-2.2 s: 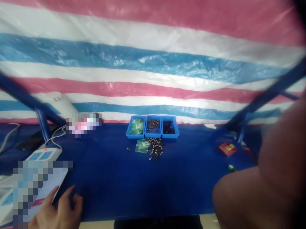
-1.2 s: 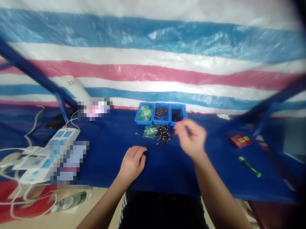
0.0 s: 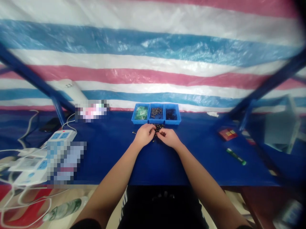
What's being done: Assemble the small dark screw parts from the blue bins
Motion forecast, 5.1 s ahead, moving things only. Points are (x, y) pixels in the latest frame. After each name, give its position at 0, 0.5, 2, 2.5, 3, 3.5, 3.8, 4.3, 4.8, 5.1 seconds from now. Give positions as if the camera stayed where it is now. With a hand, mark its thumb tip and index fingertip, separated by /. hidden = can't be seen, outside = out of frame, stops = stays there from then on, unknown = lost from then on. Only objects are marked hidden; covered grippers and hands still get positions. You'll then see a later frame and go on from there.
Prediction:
right hand: (158, 134)/(159, 137) (158, 134)/(159, 134) (161, 131)/(160, 129) (160, 130)/(162, 125) (159, 131)/(161, 126) (159, 130)/(159, 127) stops

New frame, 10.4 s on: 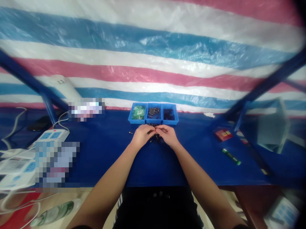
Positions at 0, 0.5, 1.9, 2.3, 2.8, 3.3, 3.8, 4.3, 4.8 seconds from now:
right hand: (157, 130)/(156, 129) (167, 122)/(166, 123) (159, 129)/(158, 128) (160, 126)/(159, 126) (157, 129)/(156, 128) (159, 128)/(157, 127) (157, 130)/(156, 126) stops

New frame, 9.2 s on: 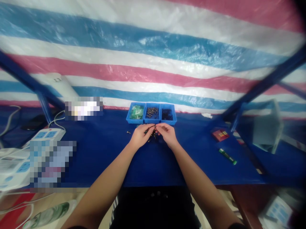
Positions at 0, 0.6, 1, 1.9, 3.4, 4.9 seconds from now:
right hand: (157, 127)/(156, 126) (159, 127)/(158, 120) (161, 130)/(160, 129) (157, 129)/(157, 128) (157, 129)/(155, 126) (156, 130)/(155, 126)

